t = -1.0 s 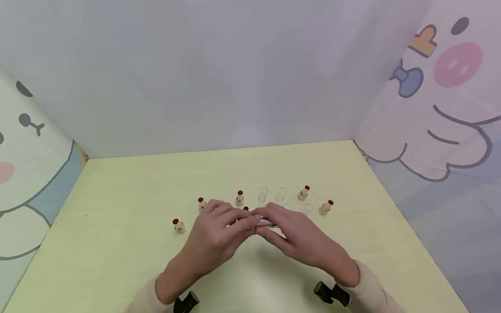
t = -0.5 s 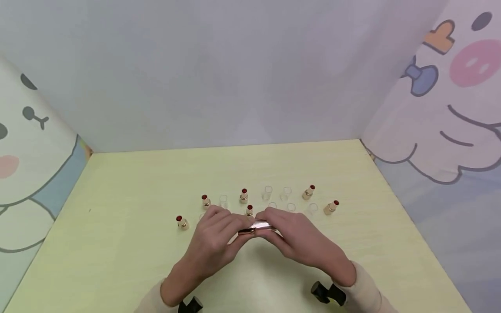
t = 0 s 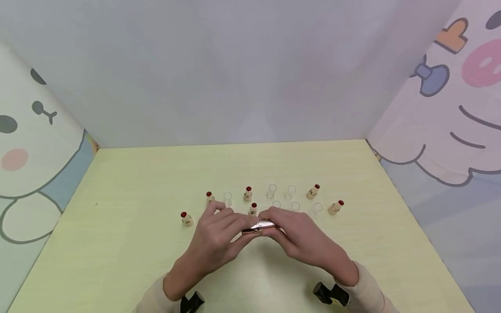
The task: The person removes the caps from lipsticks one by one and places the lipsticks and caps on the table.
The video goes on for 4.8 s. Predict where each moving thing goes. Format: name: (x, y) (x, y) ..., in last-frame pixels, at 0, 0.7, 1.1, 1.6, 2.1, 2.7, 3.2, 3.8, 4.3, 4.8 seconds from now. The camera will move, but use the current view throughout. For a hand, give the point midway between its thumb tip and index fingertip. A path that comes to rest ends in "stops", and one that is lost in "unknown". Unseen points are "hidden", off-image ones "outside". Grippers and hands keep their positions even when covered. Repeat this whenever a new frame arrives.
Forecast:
gold lipstick with red tip: (258, 228) (255, 226) (243, 218) (238, 205) (255, 225) (257, 220) (252, 217) (256, 225) stops
clear plastic lipstick cap: (268, 226) (270, 222) (278, 219) (279, 213) (284, 216) (280, 224) (278, 223) hidden hidden hidden
left hand: (260, 230) (256, 230) (244, 222) (238, 213) (251, 220) (249, 227) (253, 223) (257, 229) (257, 233) (257, 234)
right hand: (259, 233) (263, 229) (272, 223) (272, 219) (278, 222) (276, 228) (276, 228) (265, 227) (255, 233) (256, 233)

